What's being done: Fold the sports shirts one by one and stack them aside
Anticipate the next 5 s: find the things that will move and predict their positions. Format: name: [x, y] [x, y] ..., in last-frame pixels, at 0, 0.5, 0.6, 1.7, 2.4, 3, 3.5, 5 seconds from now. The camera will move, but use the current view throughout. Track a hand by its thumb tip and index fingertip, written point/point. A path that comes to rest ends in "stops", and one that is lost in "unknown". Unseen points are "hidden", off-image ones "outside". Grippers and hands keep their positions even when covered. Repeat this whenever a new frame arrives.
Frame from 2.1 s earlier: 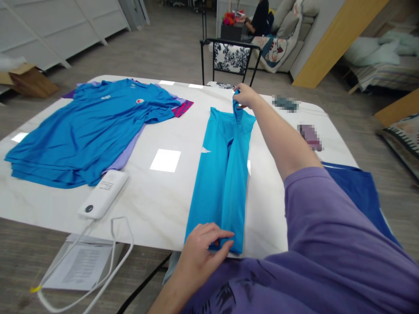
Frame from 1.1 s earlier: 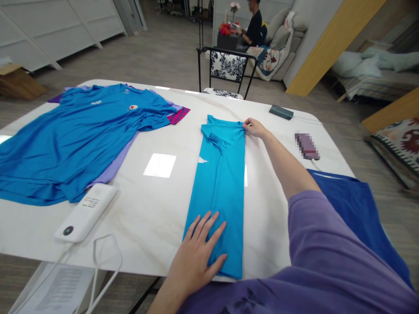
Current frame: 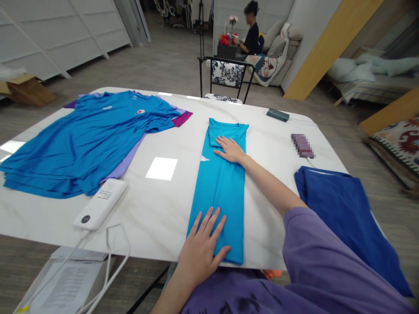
turquoise shirt with white print: [221, 186] [221, 190] [219, 192] [231, 259] [225, 192] [230, 189] outside [367, 248]
left hand: [225, 245]/[228, 218] [205, 272]/[206, 237] [194, 273]/[201, 248] [202, 240]/[204, 234] [216, 173]/[213, 161] [229, 165]/[211, 156] unknown
right hand: [215, 150]/[215, 140] [232, 227]/[224, 205] [238, 283]/[227, 246] [274, 247]/[265, 227] [230, 173]/[237, 160] [249, 170]/[252, 163] outside [252, 177]/[246, 171]

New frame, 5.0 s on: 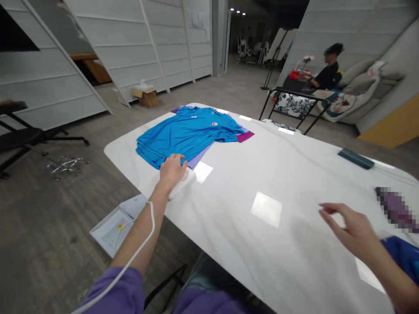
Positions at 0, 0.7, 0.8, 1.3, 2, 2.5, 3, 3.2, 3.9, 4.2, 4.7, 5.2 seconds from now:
blue sports shirt with chest logos: [187, 133] [182, 135] [182, 135] [183, 133] [193, 128] [223, 157] [293, 206] [298, 210] [301, 238] [280, 223] [277, 221] [276, 213]
left hand: [186, 162]/[185, 159] [177, 158]/[175, 155] [177, 157]/[174, 154] [174, 162]/[170, 163] [170, 145]/[167, 144] [245, 213]/[239, 205] outside [255, 216]/[257, 202] [233, 237]/[229, 219] [264, 164]/[260, 161] [253, 162]/[249, 155] [249, 161]/[243, 150]
right hand: [324, 216]/[319, 207] [237, 129]/[239, 129] [238, 128]/[239, 128] [240, 116]/[243, 117] [242, 119]/[244, 115] [286, 135]/[289, 132] [372, 189]/[375, 186] [323, 255]/[323, 228] outside/[342, 290] [336, 197]/[336, 191] [327, 195]/[337, 189] [328, 194]/[339, 187]

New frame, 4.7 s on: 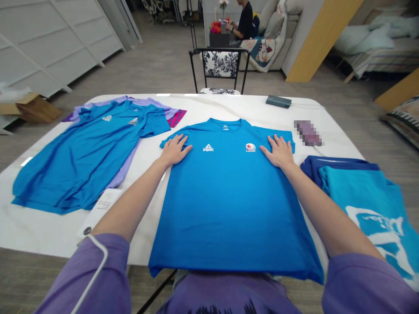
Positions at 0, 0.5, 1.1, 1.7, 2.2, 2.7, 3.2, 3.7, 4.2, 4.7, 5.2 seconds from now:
blue sports shirt with chest logos: [229, 192] [227, 184] [226, 176] [233, 194] [220, 210] [205, 210] [197, 206] [194, 203] [198, 206] [245, 202] [249, 199]
left hand: [191, 145]/[186, 139] [188, 145]/[178, 135] [180, 143]/[177, 136] [172, 133]/[170, 125] [160, 224]/[159, 212] [155, 279]/[151, 273] [164, 268]/[168, 267] [158, 269]/[165, 273] [157, 269]/[155, 283] [255, 274]/[248, 261] [235, 242]/[231, 211]
right hand: [262, 146]/[269, 138] [263, 145]/[270, 135] [272, 136]/[277, 136] [280, 136]/[278, 132] [264, 138]/[261, 131] [170, 151]/[172, 149] [160, 145]/[171, 143] [157, 137]/[171, 129] [177, 114]/[180, 117] [251, 129]/[254, 123] [243, 152]/[247, 135]

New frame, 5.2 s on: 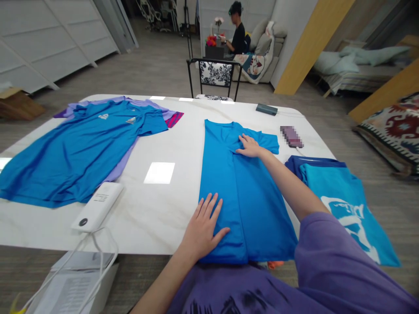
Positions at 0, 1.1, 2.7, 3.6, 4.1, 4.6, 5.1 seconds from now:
blue sports shirt with chest logos: [241, 189] [225, 164] [231, 173] [219, 169] stops
left hand: [228, 228]/[224, 201] [222, 209]/[218, 179] [296, 235]/[284, 219] [234, 218]/[244, 217] [224, 213]/[228, 196] [224, 222]/[231, 195] [227, 224]/[232, 196]
right hand: [235, 151]/[239, 137] [202, 112]/[206, 114] [266, 130]/[269, 129] [218, 101]/[222, 96] [228, 119]/[229, 119] [230, 116]/[230, 116] [209, 137]/[210, 129]

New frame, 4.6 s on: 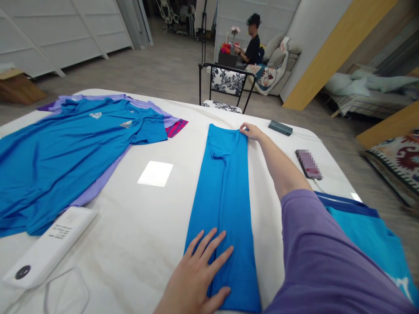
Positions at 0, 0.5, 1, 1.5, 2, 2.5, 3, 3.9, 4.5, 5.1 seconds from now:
blue sports shirt with chest logos: [224, 205] [223, 205] [225, 214] [226, 248] outside [228, 213] [227, 208] outside [378, 285] [391, 293]
left hand: [223, 287]/[236, 249] [226, 292]/[238, 250] [200, 295]/[205, 266] outside outside [221, 178]/[218, 162] [216, 171]/[204, 167] unknown
right hand: [240, 132]/[241, 131] [214, 155]/[216, 144] [240, 251]/[232, 225] outside outside [245, 180]/[249, 166] [247, 180]/[255, 178] unknown

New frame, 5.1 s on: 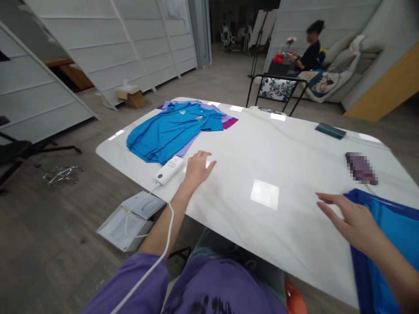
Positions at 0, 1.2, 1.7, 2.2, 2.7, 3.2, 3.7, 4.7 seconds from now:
blue sports shirt with chest logos: [172, 131] [165, 127] [175, 122] [240, 160] [258, 174] [255, 178] [258, 181] [254, 185]
left hand: [215, 162]/[213, 157] [158, 156]/[158, 159] [172, 139]/[172, 140] [300, 229]/[301, 221] [220, 201]/[223, 190] [191, 198]/[192, 194] [191, 201]/[193, 195] [189, 208]/[185, 202]

